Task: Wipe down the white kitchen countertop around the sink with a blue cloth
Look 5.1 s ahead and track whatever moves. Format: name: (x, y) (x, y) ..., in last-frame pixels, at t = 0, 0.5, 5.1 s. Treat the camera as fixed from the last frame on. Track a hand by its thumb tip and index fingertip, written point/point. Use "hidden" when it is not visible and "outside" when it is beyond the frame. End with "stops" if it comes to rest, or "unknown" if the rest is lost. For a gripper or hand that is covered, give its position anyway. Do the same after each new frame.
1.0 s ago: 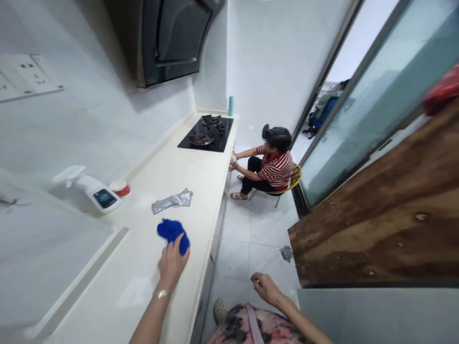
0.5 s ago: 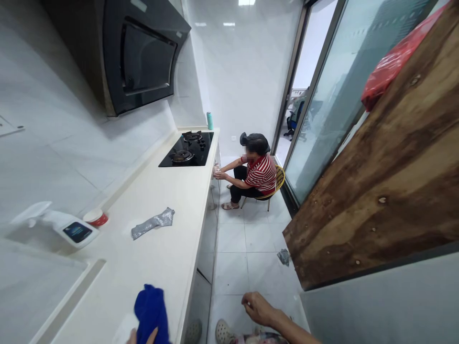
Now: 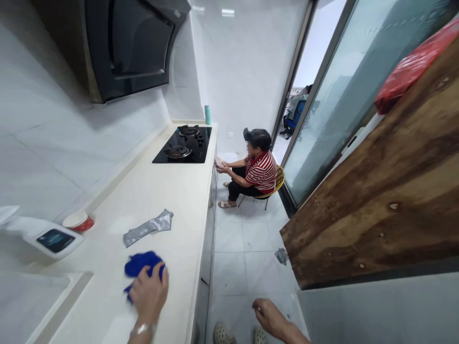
blue cloth: (143, 271) (150, 266) (163, 175)
left hand: (164, 269)/(161, 263) (170, 269)/(167, 264) (170, 174)/(166, 172)

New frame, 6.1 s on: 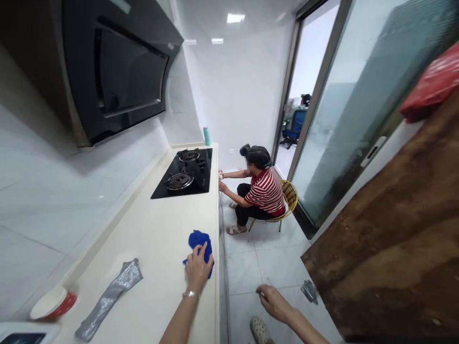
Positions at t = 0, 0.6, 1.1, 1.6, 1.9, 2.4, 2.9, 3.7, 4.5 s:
blue cloth: (200, 248) outside (192, 319) (191, 288) (191, 283) outside outside outside outside
left hand: (207, 255)/(206, 244) outside unknown
right hand: (260, 298)/(254, 296) outside unknown

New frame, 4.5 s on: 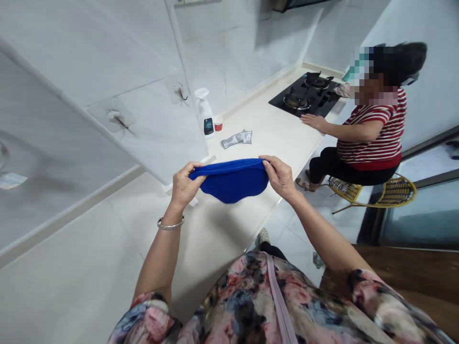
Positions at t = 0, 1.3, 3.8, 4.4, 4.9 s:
blue cloth: (232, 179) (236, 198) (236, 191) (235, 202) (260, 174)
silver-gray scouring cloth: (237, 140) (237, 140) outside hidden hidden
left hand: (205, 173)/(204, 168) (236, 203)/(234, 190) outside (245, 210)/(236, 199) (263, 178)/(266, 169)
right hand: (264, 162)/(256, 159) (240, 206)/(236, 193) (233, 204)/(226, 195) (243, 219)/(235, 202) (262, 184)/(266, 171)

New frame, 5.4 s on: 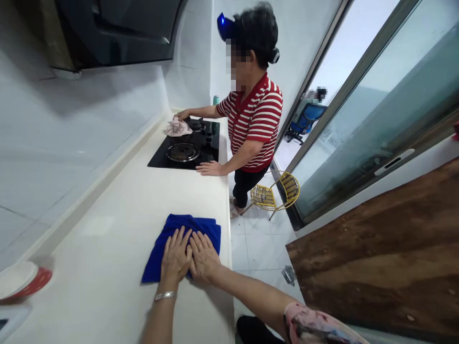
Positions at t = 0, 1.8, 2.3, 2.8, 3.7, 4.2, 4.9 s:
blue cloth: (183, 245) (213, 211) (170, 195) (122, 229) outside outside outside
right hand: (186, 262)/(188, 240) (213, 218)/(217, 202) (162, 202)/(169, 188) (117, 246)/(113, 229) outside outside outside

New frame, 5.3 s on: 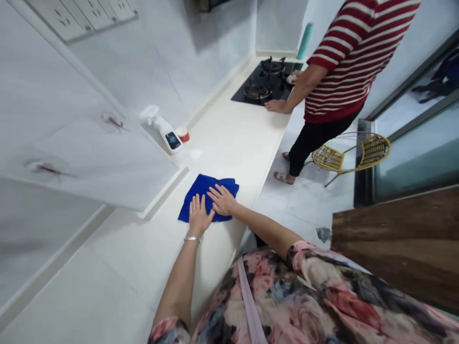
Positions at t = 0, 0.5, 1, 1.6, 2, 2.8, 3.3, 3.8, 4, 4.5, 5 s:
blue cloth: (209, 197) (209, 240) (208, 236) (206, 184) (207, 177) (203, 240) (164, 273) (135, 235) (135, 230) (144, 246) (155, 292)
left hand: (212, 210)/(203, 197) (211, 254)/(206, 236) (210, 233)/(202, 221) (202, 181)/(201, 172) (204, 172)/(202, 165) (201, 237)/(195, 225) (160, 271)/(155, 256) (134, 227)/(133, 217) (131, 221)/(131, 213) (146, 239)/(136, 232) (156, 286)/(148, 275)
right hand: (213, 206)/(208, 194) (215, 250)/(210, 236) (211, 235)/(203, 222) (206, 183)/(204, 174) (207, 174)/(203, 166) (205, 238)/(197, 224) (170, 269)/(157, 255) (161, 245)/(143, 240) (187, 245)/(167, 248) (232, 215)/(221, 206) (232, 214)/(223, 205)

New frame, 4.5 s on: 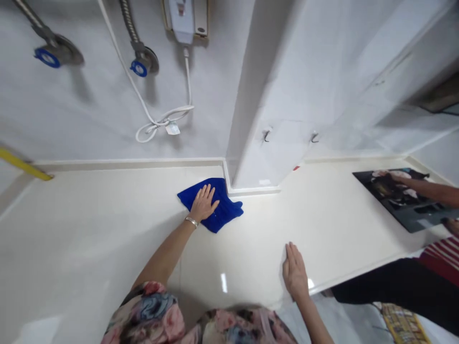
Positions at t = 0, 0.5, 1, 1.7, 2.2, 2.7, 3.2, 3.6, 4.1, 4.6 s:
blue cloth: (211, 203) (192, 242) (205, 198) (182, 186) (54, 263) (163, 279) (269, 232) (255, 238) (191, 237) (189, 199)
left hand: (217, 200)/(215, 188) (197, 241)/(197, 224) (218, 194)/(214, 184) (191, 180)/(188, 172) (85, 234)/(66, 233) (186, 275)/(177, 253) (281, 242)/(285, 227) (267, 246)/(270, 229) (195, 247)/(196, 223) (204, 194)/(200, 184)
right hand: (287, 263)/(289, 246) (287, 262)/(286, 245) (287, 263)/(288, 246) (289, 262)/(289, 246) (289, 261)/(288, 245) (286, 259)/(287, 242) (283, 254)/(285, 237) (283, 250)/(287, 236) (291, 262)/(290, 246) (289, 268)/(291, 252)

